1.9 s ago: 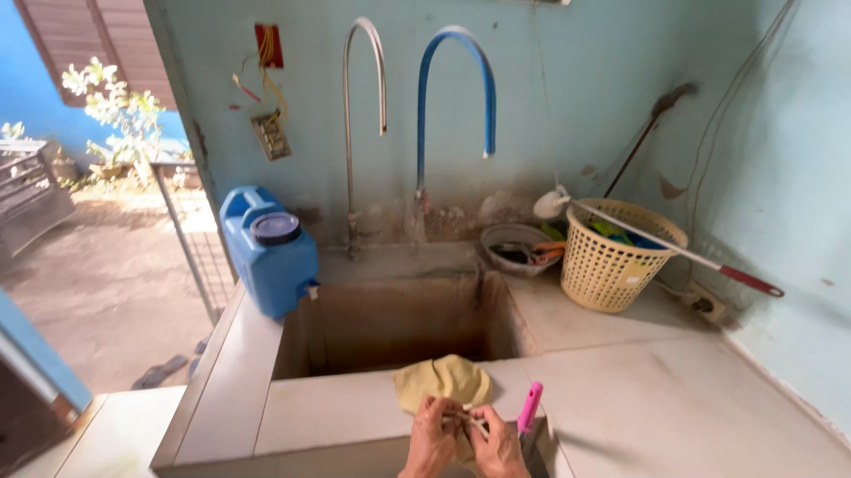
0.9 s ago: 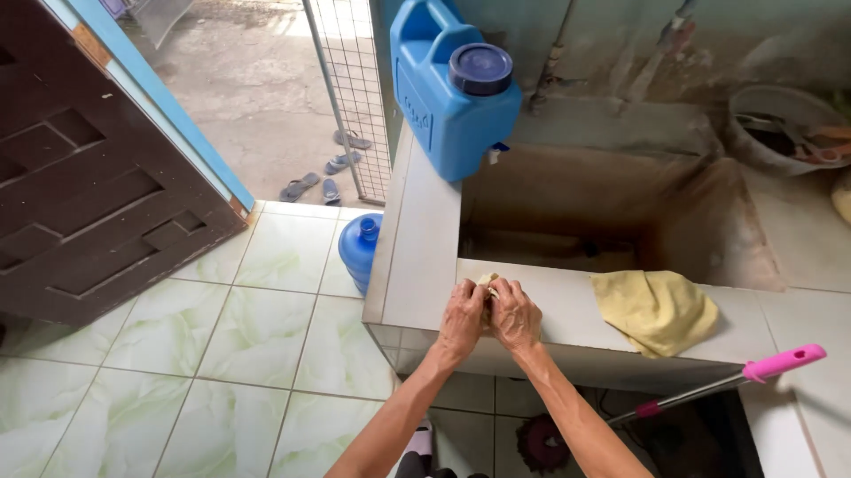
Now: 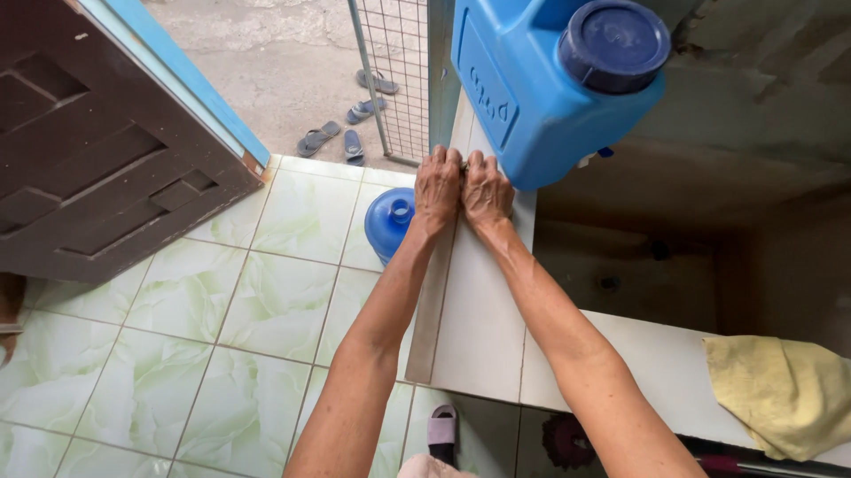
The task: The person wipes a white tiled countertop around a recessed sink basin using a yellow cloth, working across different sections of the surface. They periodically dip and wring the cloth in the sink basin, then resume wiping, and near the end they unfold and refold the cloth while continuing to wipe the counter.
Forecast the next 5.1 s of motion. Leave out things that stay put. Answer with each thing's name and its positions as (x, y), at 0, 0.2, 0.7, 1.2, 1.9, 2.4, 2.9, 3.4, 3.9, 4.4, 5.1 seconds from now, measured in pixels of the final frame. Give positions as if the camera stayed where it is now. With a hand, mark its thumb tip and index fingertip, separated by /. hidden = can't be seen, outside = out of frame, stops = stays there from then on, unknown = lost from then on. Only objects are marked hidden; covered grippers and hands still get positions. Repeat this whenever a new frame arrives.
pale yellow cloth: (463, 167) (458, 195) (431, 358) (429, 303) (454, 194) (520, 336) (633, 370) (681, 364) (768, 370) (823, 395) (847, 431)
darker yellow cloth: (779, 390) (779, 390) (779, 390) (779, 390) (779, 390) (779, 390) (782, 381) outside outside stops
mop with pink handle: (725, 465) (725, 465) (725, 465) (725, 465) (725, 465) (725, 465) (725, 465) (725, 465) (773, 452) outside outside
left hand: (456, 165)/(454, 162) (453, 190)/(449, 184) (422, 355)/(415, 349) (419, 306)/(417, 302) (451, 206)/(448, 201) (511, 352)/(518, 342) (666, 395)/(649, 336) (690, 372)/(703, 339) (788, 391)/(805, 357) (848, 416)/outside outside
right hand: (471, 164)/(474, 163) (467, 189)/(471, 183) (434, 364)/(440, 351) (430, 308)/(432, 304) (463, 206)/(466, 201) (524, 364)/(532, 355) (737, 373)/(809, 367) outside outside outside outside

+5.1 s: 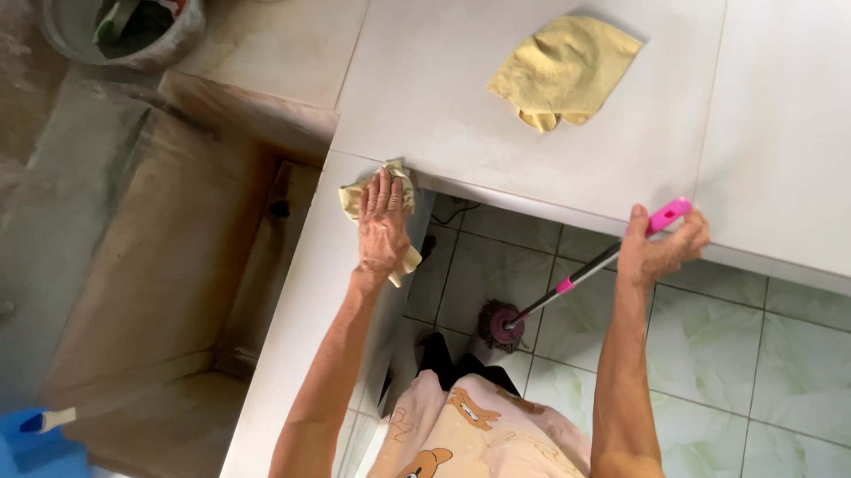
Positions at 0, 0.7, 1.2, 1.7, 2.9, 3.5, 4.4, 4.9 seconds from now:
pale yellow cloth: (379, 210) (359, 207) (380, 140) (333, 249) (827, 350) outside (720, 288) (458, 174)
mop with pink handle: (574, 279) (487, 265) (487, 265) (487, 265) (709, 326) outside (761, 332) (723, 328)
left hand: (405, 208)/(398, 175) (374, 222)/(378, 186) (405, 156)/(402, 121) (356, 261)/(348, 219) (836, 310)/(844, 288) outside (721, 269)/(733, 266) (452, 156)/(449, 137)
right hand: (637, 212)/(688, 207) (379, 223)/(371, 198) (402, 159)/(386, 130) (444, 214)/(444, 191) outside outside outside (703, 219)/(740, 208)

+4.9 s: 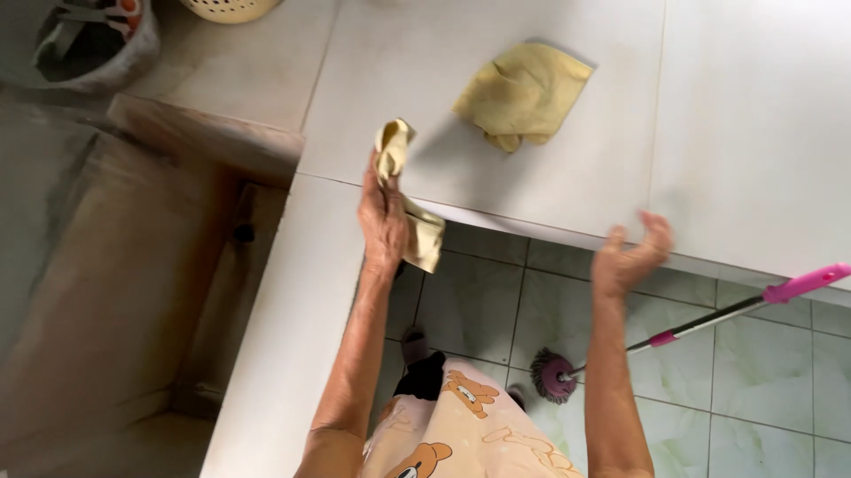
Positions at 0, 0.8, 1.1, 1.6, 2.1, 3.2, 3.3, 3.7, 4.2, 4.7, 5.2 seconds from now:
pale yellow cloth: (404, 197) (430, 173) (515, 175) (590, 176) (422, 163) (416, 123) (411, 130) (412, 168) (424, 112) (354, 116) (138, 313)
left hand: (397, 179)/(394, 161) (446, 187)/(434, 158) (526, 196)/(535, 161) (587, 218)/(610, 193) (424, 202)/(450, 178) (389, 145)/(387, 121) (391, 159)/(392, 136) (403, 186)/(401, 175) (424, 79)/(425, 71) (308, 99)/(319, 90) (73, 361)/(88, 343)
right hand: (628, 231)/(658, 220) (505, 177)/(506, 163) (548, 181)/(550, 170) (627, 187)/(629, 177) (490, 183)/(491, 165) (404, 153)/(401, 116) (399, 178)/(395, 134) (401, 195)/(398, 174) (433, 74)/(431, 62) (348, 98)/(337, 94) (112, 255)/(94, 294)

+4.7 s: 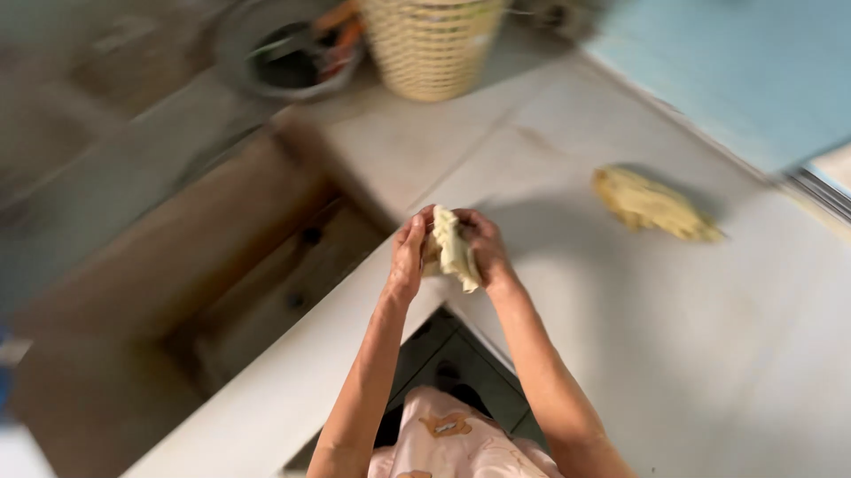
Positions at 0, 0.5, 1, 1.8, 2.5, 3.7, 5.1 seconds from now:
pale yellow cloth: (452, 248) (175, 336) (92, 382) (67, 392) (78, 383) (87, 362) (62, 364)
left hand: (422, 219)/(434, 212) (97, 351)/(118, 337) (59, 377)/(74, 365) (40, 374)/(54, 364) (54, 378)/(60, 370) (55, 361)/(63, 352) (26, 387)/(37, 381)
right hand: (455, 232)/(447, 223) (189, 282)/(152, 305) outside outside (15, 358)/(13, 359) (75, 339)/(95, 345) (57, 347)/(40, 333)

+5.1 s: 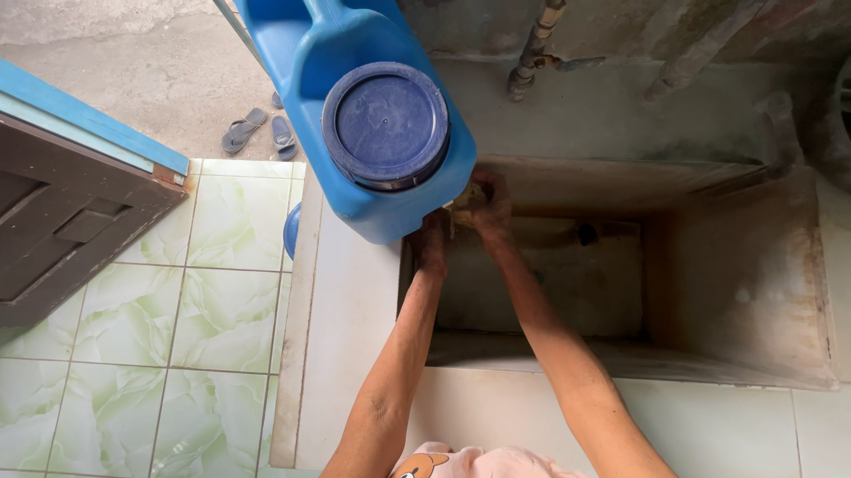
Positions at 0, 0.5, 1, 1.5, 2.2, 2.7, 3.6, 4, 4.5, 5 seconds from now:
pale yellow cloth: (461, 208) (456, 224) (460, 228) (458, 224) (456, 223) (456, 222) (466, 218) (450, 214) (459, 216) (469, 218)
left hand: (433, 204)/(429, 199) (443, 210)/(449, 203) (439, 210)/(445, 199) (427, 199)/(441, 190) (436, 202)/(439, 201) (440, 199)/(437, 198) (458, 217)/(449, 201) (449, 213)/(440, 195) (448, 196)/(448, 183) (460, 221)/(462, 202)
right hand: (475, 196)/(476, 177) (480, 201)/(480, 186) (484, 203)/(475, 196) (483, 201)/(454, 202) (451, 186)/(445, 196) (460, 177)/(452, 188) (462, 191)/(473, 175) (481, 203)/(484, 186) (442, 199)/(454, 160) (492, 213)/(495, 182)

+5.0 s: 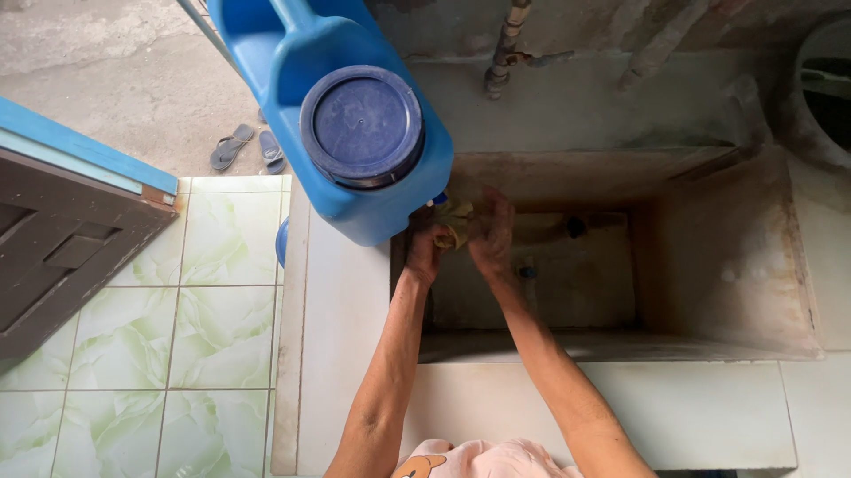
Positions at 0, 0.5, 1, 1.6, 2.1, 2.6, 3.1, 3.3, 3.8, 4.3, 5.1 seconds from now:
pale yellow cloth: (452, 226) (496, 237) (540, 272) (604, 231) (626, 266) (646, 296) outside outside outside outside outside
left hand: (443, 230)/(445, 211) (481, 212)/(491, 211) (570, 248)/(588, 213) (637, 193)/(620, 212) (617, 206)/(603, 212) (660, 242)/(666, 254) outside/(850, 397) outside outside outside outside
right hand: (472, 219)/(472, 190) (525, 222)/(511, 218) (579, 259)/(531, 244) (552, 259)/(571, 262) (543, 291)/(552, 277) (622, 315)/(624, 292) outside outside outside outside outside

